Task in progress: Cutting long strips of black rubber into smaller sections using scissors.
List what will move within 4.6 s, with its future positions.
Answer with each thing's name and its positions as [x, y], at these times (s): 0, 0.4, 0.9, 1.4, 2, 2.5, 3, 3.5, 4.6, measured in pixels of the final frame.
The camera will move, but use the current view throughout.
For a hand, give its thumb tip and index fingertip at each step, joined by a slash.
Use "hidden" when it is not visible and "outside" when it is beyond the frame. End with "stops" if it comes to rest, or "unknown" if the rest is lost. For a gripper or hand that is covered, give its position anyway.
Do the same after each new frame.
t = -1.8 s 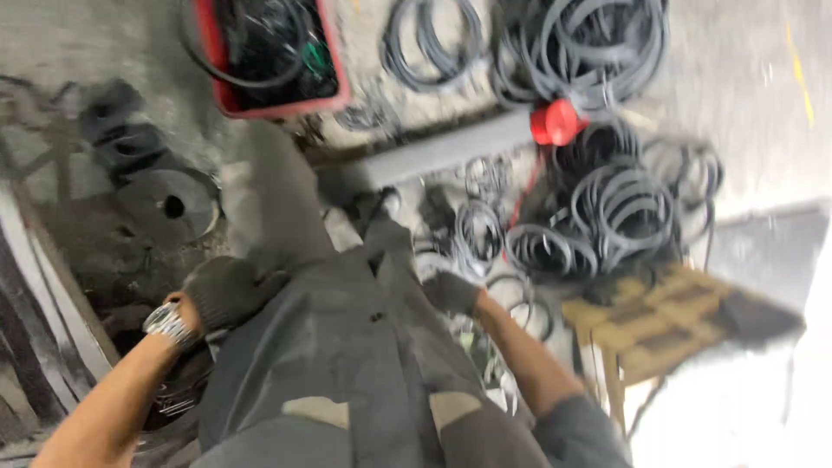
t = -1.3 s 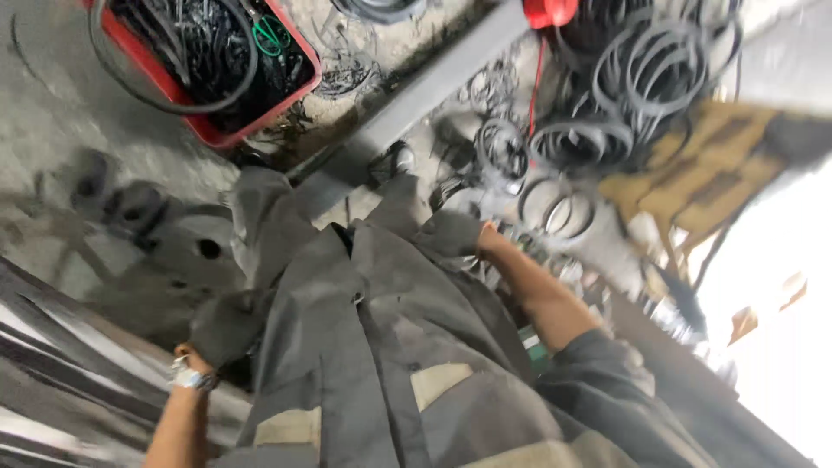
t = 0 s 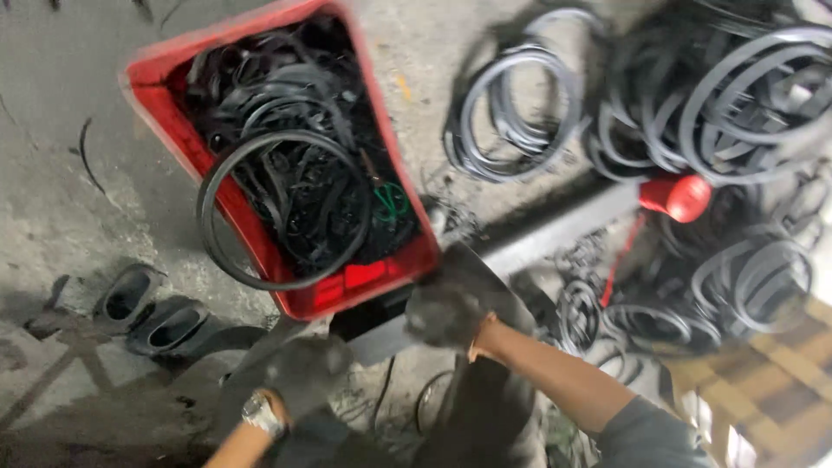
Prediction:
red plastic bin of rubber scraps: [289, 156] [313, 183] [332, 219] [331, 270] stops
black rubber ring: [285, 209] [285, 209] [306, 250] [310, 268] [325, 272] [348, 246] [335, 239] [352, 232] [348, 218]
green-handled scissors: [383, 189] [383, 189] [383, 189] [394, 211] [386, 198] [400, 220] [414, 275] [396, 274] [378, 290]
left hand: [350, 368]/[344, 366] [271, 235]/[258, 218] [254, 273]/[241, 276] [288, 322]/[284, 310] [297, 323]/[315, 319] [301, 284]/[320, 268] [285, 283]/[314, 275] [338, 310]/[344, 266] [305, 248]/[310, 221]
right hand: [418, 344]/[430, 338] [385, 255]/[388, 249] [389, 290]/[393, 277] [389, 250]/[399, 243] [376, 241]/[391, 237] [393, 287]/[398, 273] [406, 314]/[403, 299] [386, 302]/[386, 289] [368, 316]/[378, 302]

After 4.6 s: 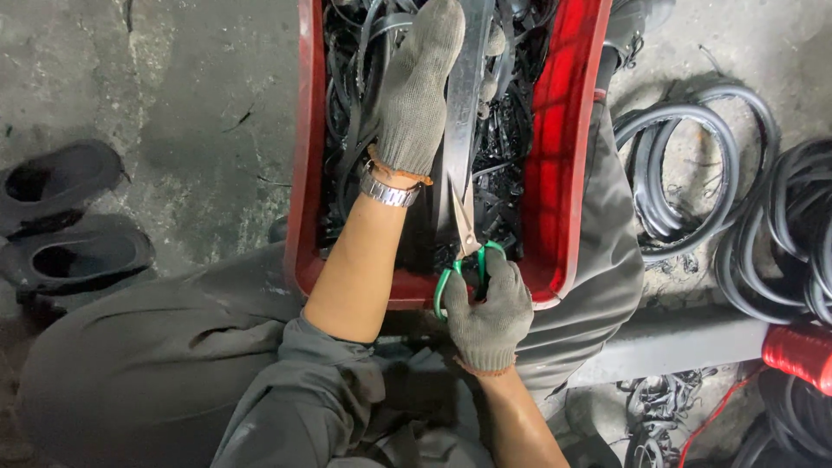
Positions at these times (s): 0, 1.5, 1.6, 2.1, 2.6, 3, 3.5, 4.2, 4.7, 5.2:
black rubber ring: [460, 110] [470, 116] [468, 114] [472, 104] [497, 96] [491, 104] [477, 100] [476, 117] [521, 109] [476, 116]
green-handled scissors: [467, 244] [479, 230] [477, 238] [481, 210] [521, 152] [498, 232] [492, 186] [503, 205] [506, 289] [479, 246]
left hand: [444, 35]/[464, 4] [463, 29]/[485, 37] [453, 45]/[479, 43] [458, 62]/[463, 22] [499, 63]/[515, 40] [489, 61]/[505, 28] [459, 70]/[469, 40] [456, 2]/[510, 42] outside/[568, 25] [462, 36]/[507, 42]
right hand: [452, 270]/[485, 248] [462, 254]/[485, 252] [459, 266]/[482, 262] [462, 236]/[494, 226] [501, 178]/[523, 198] [488, 258]/[505, 248] [469, 214]/[497, 224] [498, 229]/[508, 234] [495, 309]/[504, 287] [460, 267]/[489, 256]

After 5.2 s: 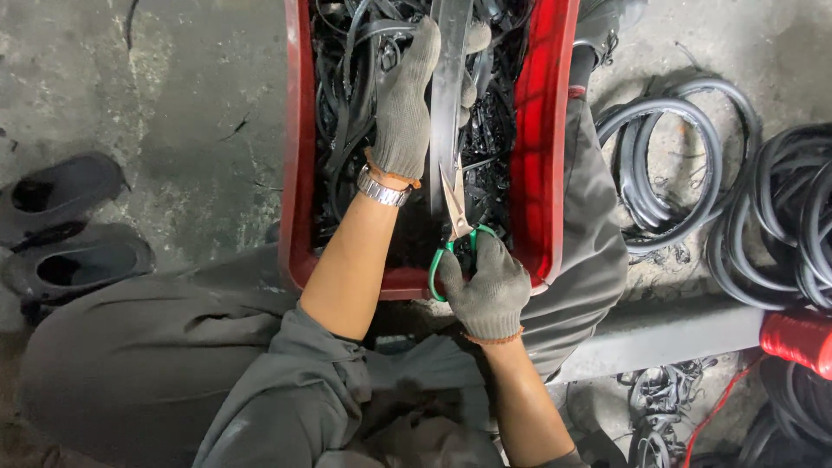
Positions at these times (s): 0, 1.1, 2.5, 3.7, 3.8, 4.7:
black rubber ring: [447, 101] [457, 103] [466, 103] [466, 102] [467, 101] [453, 116]
green-handled scissors: [460, 227] [467, 231] [477, 195] [475, 184] [477, 177] [459, 255]
left hand: [426, 25]/[473, 33] [440, 44]/[484, 42] [452, 55]/[493, 68] [453, 52]/[491, 52] [456, 51]/[498, 66] [435, 50]/[472, 45]
right hand: [445, 252]/[472, 240] [451, 255]/[476, 251] [460, 222]/[489, 214] [461, 208]/[481, 214] [460, 196]/[481, 208] [445, 282]/[467, 274]

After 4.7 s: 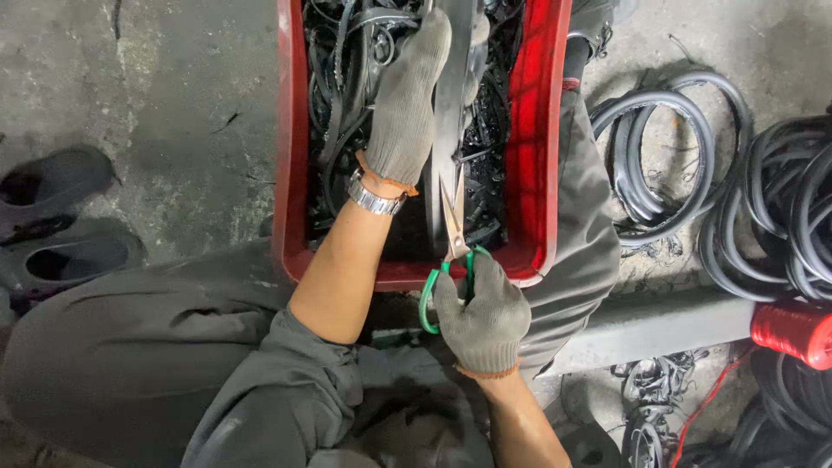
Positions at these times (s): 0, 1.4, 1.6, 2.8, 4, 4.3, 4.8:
black rubber ring: [450, 104] [455, 113] [472, 109] [446, 100] [457, 100] [460, 98] [447, 96]
green-handled scissors: [456, 246] [470, 223] [473, 233] [447, 187] [462, 171] [476, 147] [465, 208]
left hand: [431, 35]/[469, 32] outside/[475, 28] outside/[499, 12] [432, 58]/[455, 42] [443, 55]/[478, 50] [453, 61]/[481, 67] outside/[484, 12]
right hand: [442, 272]/[464, 264] [468, 244]/[473, 237] [465, 260]/[480, 252] [429, 213]/[454, 206] [446, 197]/[466, 201] [460, 169]/[481, 186] [453, 235]/[466, 237]

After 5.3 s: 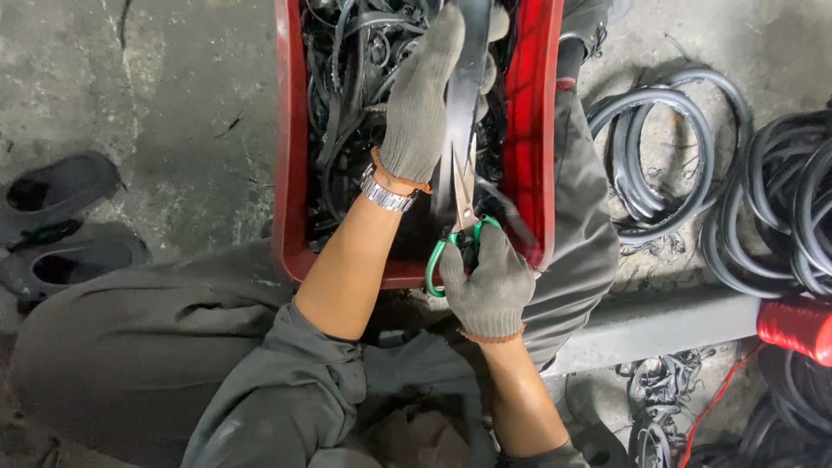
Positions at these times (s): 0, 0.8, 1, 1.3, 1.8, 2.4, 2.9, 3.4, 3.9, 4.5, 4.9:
black rubber ring: [460, 94] [460, 97] [463, 95] [465, 96] [448, 107] [461, 96] [457, 104] [460, 104] [452, 102] [462, 98] [474, 110]
green-handled scissors: [465, 216] [469, 175] [474, 163] [478, 145] [468, 191] [459, 224] [457, 237] [463, 204] [456, 184] [470, 149] [499, 134]
left hand: [448, 24]/[493, 25] [456, 47]/[488, 41] [456, 50]/[494, 52] [456, 58]/[490, 46] outside [452, 39]/[490, 45] [450, 41]/[487, 36] [449, 55]/[479, 45] [436, 58]/[461, 43] [450, 66]/[471, 46] [452, 76]/[466, 53]
right hand: [450, 242]/[473, 236] [453, 198]/[476, 190] [456, 189]/[480, 196] [461, 167]/[484, 184] [458, 216]/[473, 219] [448, 250]/[470, 237] [446, 260]/[470, 241] [442, 224]/[468, 222] [437, 209]/[463, 207] [453, 173]/[475, 183] [492, 152]/[499, 155]

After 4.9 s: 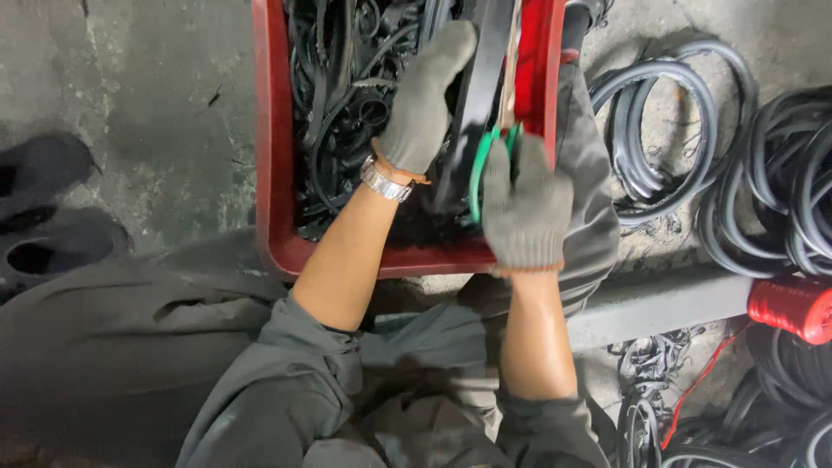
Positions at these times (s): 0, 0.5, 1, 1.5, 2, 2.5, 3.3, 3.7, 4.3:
black rubber ring: [476, 91] [462, 107] [441, 108] [462, 121] [512, 99] [477, 95] [476, 92] [494, 90] [470, 108]
green-handled scissors: [504, 120] [469, 234] [454, 210] [494, 207] [502, 244] [475, 198] [484, 153] [521, 127] [476, 231]
left hand: [452, 53]/[467, 27] outside/[496, 13] [424, 4]/[457, 24] [453, 11]/[486, 32] [505, 50]/[533, 41] [466, 41]/[505, 41] [462, 39]/[497, 54] [483, 72]/[494, 44] [472, 35]/[510, 50]
right hand: [497, 139]/[504, 142] [453, 262]/[477, 259] [436, 235]/[469, 229] [487, 229]/[494, 215] [482, 271]/[496, 249] [453, 220]/[481, 221] [466, 176]/[488, 185] [507, 150]/[521, 154] [464, 260]/[486, 246]

